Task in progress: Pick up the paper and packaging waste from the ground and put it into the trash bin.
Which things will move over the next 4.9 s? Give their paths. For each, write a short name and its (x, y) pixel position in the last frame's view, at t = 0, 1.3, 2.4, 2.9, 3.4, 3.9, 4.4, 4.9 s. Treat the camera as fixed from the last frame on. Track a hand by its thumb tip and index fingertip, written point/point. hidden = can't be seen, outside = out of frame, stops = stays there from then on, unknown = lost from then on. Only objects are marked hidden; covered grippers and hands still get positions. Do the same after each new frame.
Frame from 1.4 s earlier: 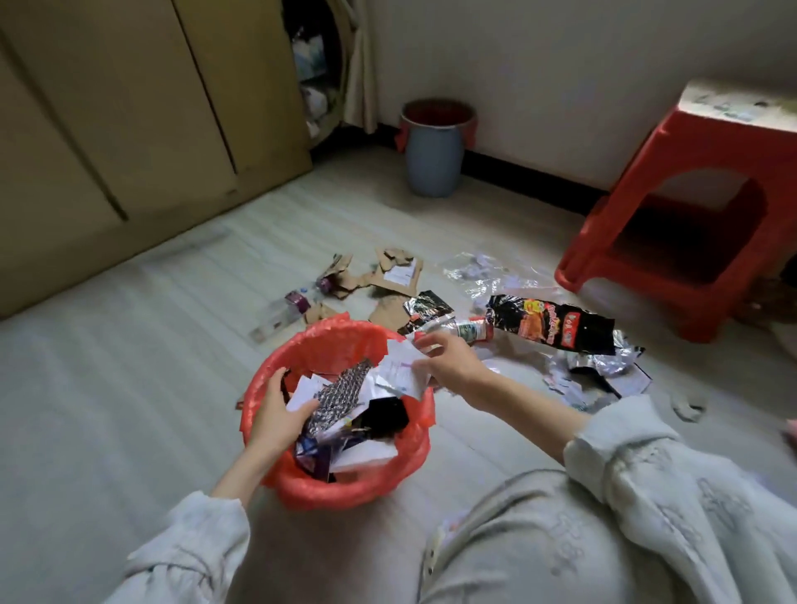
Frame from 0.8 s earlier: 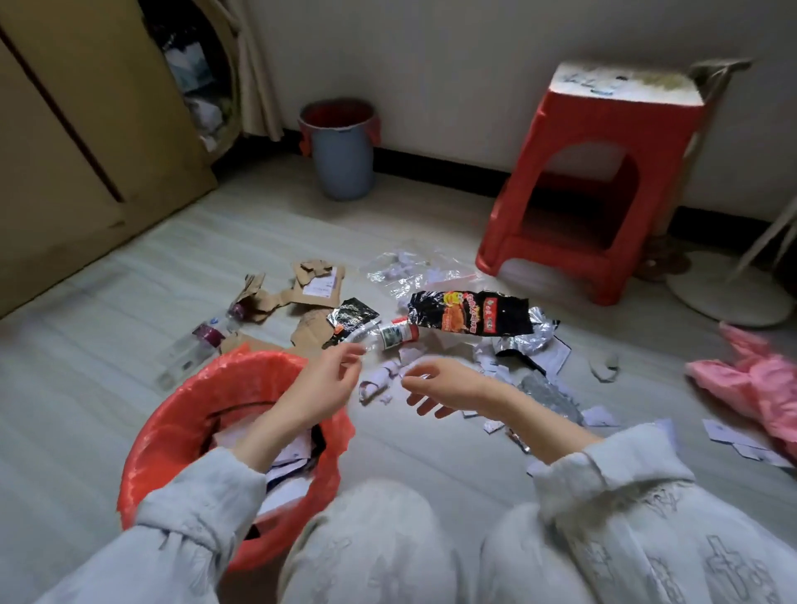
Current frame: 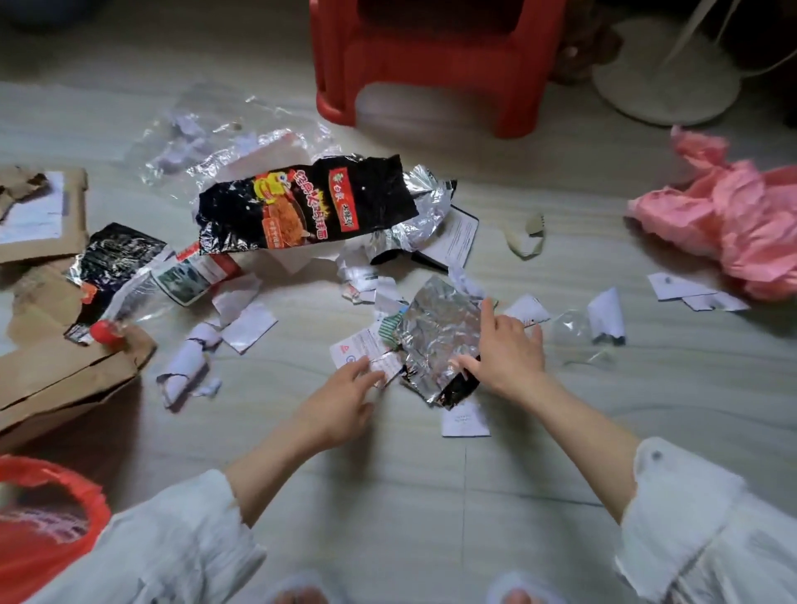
silver foil wrapper: (438, 339) (369, 406) (302, 458) (302, 458) (300, 456) (302, 456) (303, 454) (305, 449)
small white printed paper scrap: (464, 420) (464, 420) (483, 469) (436, 458) (467, 501) (471, 522) (405, 392) (354, 375)
blue and white clothing tags: (361, 352) (361, 352) (361, 352) (361, 352) (361, 352) (361, 352) (361, 352) (403, 348)
left hand: (370, 397)/(384, 361) (390, 392)/(384, 404) (285, 444)/(282, 430) (280, 455)/(281, 435) (277, 456)/(280, 435) (277, 455)/(280, 433) (276, 464)/(280, 437) (276, 473)/(282, 442)
right hand: (459, 352)/(489, 300) (387, 463)/(374, 413) (460, 465)/(497, 429) (443, 426)/(456, 429) (419, 425)/(434, 413) (479, 497)/(460, 470) (423, 379)/(419, 370) (366, 349)/(360, 342)

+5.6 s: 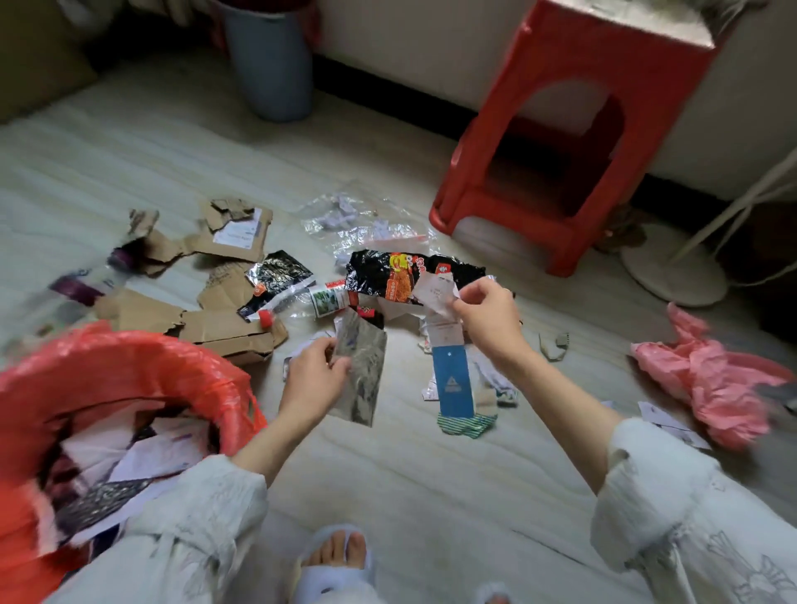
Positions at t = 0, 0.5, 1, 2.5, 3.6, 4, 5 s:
silver foil wrapper: (359, 367) outside outside (40, 498) stops
small white printed paper scrap: (435, 293) (165, 346) (114, 473) hidden hidden hidden hidden
blue and white clothing tags: (451, 365) (180, 453) (173, 502) stops
green striped cardboard scrap with crumpled paper: (467, 425) (467, 425) (467, 425) (467, 425) (449, 426) (453, 425) (459, 429)
left hand: (343, 356)/(343, 354) (22, 425)/(22, 425) (104, 470)/(78, 415) (228, 393)/(222, 341) (409, 407)/(408, 405) (416, 419)/(412, 366) (418, 371)/(425, 370)
right hand: (447, 296)/(454, 300) (185, 374)/(188, 360) (200, 440)/(205, 399) (313, 401)/(317, 357) (461, 454)/(471, 434) (470, 441)/(471, 411) (478, 425)/(475, 431)

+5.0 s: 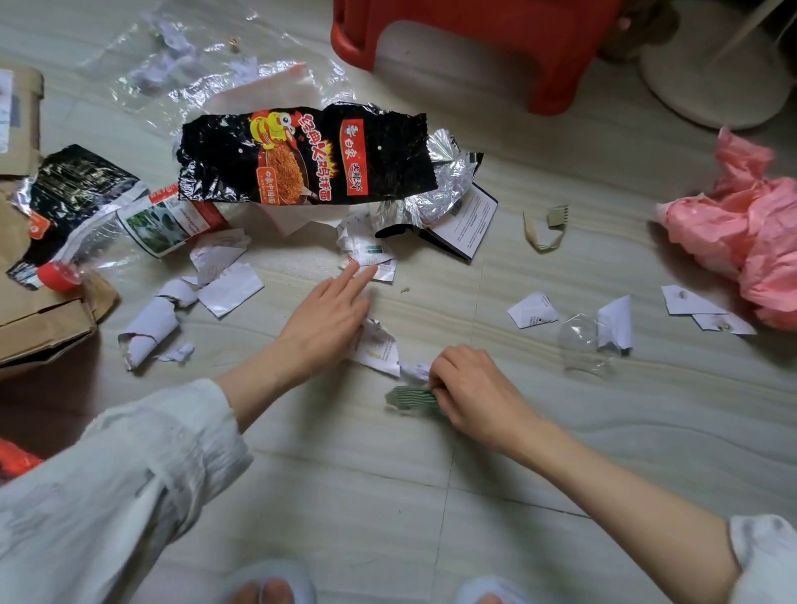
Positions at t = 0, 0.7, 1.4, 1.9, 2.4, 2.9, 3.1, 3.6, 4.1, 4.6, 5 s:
green striped cardboard scrap with crumpled paper: (415, 397) (428, 383) (442, 357) outside outside outside stops
bunch of torn white labels: (375, 347) (364, 347) (335, 365) outside outside outside stops
tiny crumpled paper bit: hidden hidden hidden (446, 486) (446, 486) (446, 486) (446, 486) (455, 385) (411, 391) hidden hidden
curled white paper strip: (153, 324) (153, 324) (153, 324) (153, 324) (153, 324) (153, 324) (153, 324) (153, 324) (153, 324) (182, 339) (224, 368)
flat white paper square: (229, 289) (229, 289) (229, 289) (229, 289) (229, 289) (229, 289) (229, 289) (229, 289) (229, 289) (229, 289) (269, 341)
left hand: (345, 315)/(357, 309) (331, 346)/(341, 342) (284, 388)/(311, 355) unknown
right hand: (443, 386)/(440, 391) (468, 408)/(451, 380) (476, 367)/(473, 357) unknown

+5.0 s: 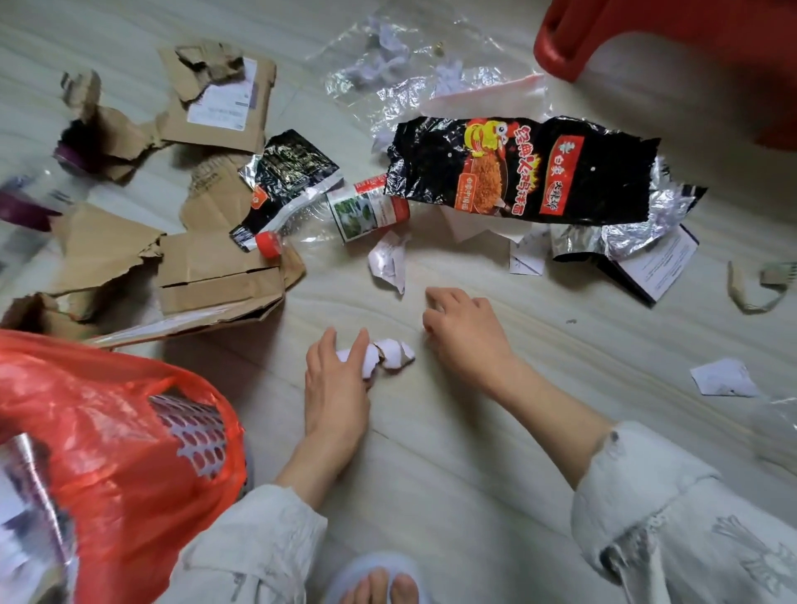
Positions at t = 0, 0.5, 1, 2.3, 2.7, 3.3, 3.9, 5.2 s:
curled white paper strip: (377, 356) (410, 376) (289, 426) hidden hidden hidden hidden hidden
flat white paper square: (431, 345) (467, 422) (350, 532) hidden hidden hidden hidden hidden
creased white paper scrap: (389, 260) (389, 260) (389, 260) (389, 260) (392, 266) (450, 481) hidden hidden
folded white paper with clear plastic: (780, 427) (780, 427) (780, 427) (780, 427) (780, 427) (780, 427) (780, 427) outside
left hand: (357, 370)/(361, 320) (376, 406)/(380, 381) (247, 520)/(216, 432) (378, 322)/(387, 284) (400, 298)/(403, 267) (383, 468)/(442, 435) outside (656, 402)/(736, 392)
right hand: (443, 344)/(440, 334) (497, 414)/(491, 403) (394, 505)/(374, 521) (496, 356)/(512, 308) (536, 379)/(540, 332) (683, 590)/(650, 470) unknown

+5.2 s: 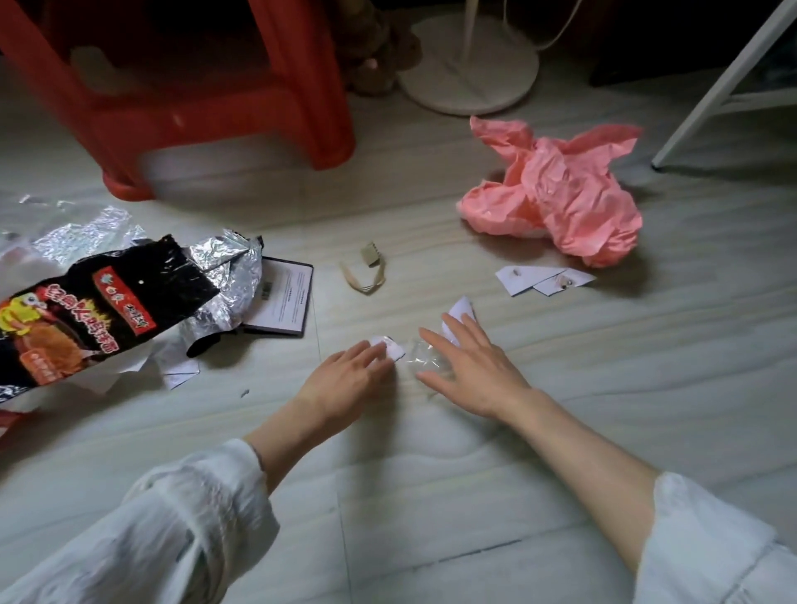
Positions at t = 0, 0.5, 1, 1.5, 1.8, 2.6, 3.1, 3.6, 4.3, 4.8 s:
waste basket with red liner: outside outside outside outside outside outside outside outside outside (406, 436)
small angular white paper scrap: (389, 349) (374, 362) (373, 305) (370, 335) (299, 359) hidden hidden hidden hidden hidden
curved cardboard strip: (364, 270) (364, 270) (370, 271) (374, 309) (303, 376) hidden hidden hidden hidden hidden
folded white paper with clear plastic: (446, 334) (450, 336) (449, 331) (442, 353) (410, 333) outside outside (541, 395) stops
left hand: (352, 405)/(389, 359) (370, 372)/(358, 339) (367, 311)/(371, 303) (352, 336)/(359, 328) (261, 371)/(294, 349) unknown
right hand: (416, 367)/(419, 320) (428, 372)/(428, 333) (435, 355)/(442, 319) (440, 372)/(453, 327) (388, 385)/(406, 345) unknown

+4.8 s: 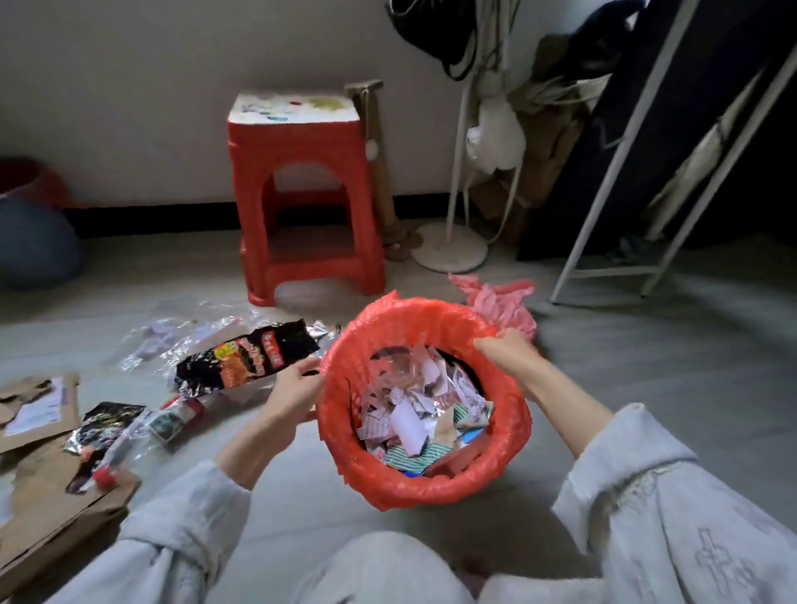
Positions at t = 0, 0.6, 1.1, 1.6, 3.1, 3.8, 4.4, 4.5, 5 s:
waste basket with red liner: (423, 401) (495, 423) (488, 429) stops
crumpled pink plastic bag: (498, 305) (498, 305) (498, 305) (498, 305) (439, 315) (497, 246) (515, 362) (504, 369) (494, 409)
pair of white printed paper pieces: (492, 358) (492, 358) (492, 358) (492, 358) (503, 372) (602, 311) (577, 341) (560, 367) (507, 404)
left hand: (335, 381)/(339, 361) (444, 359)/(447, 349) (495, 315)/(507, 318) (467, 301)/(472, 297) (442, 329)/(434, 323) (479, 264)/(476, 254) (545, 419)/(524, 373) (544, 429)/(526, 387) (502, 416)/(496, 378)
right hand: (473, 348)/(477, 353) (556, 368)/(557, 376) (593, 331)/(584, 321) (549, 303)/(548, 294) (515, 380)/(515, 367) (610, 322)/(612, 332) (611, 361)/(608, 383) (585, 384)/(562, 381) (511, 415)/(510, 394)

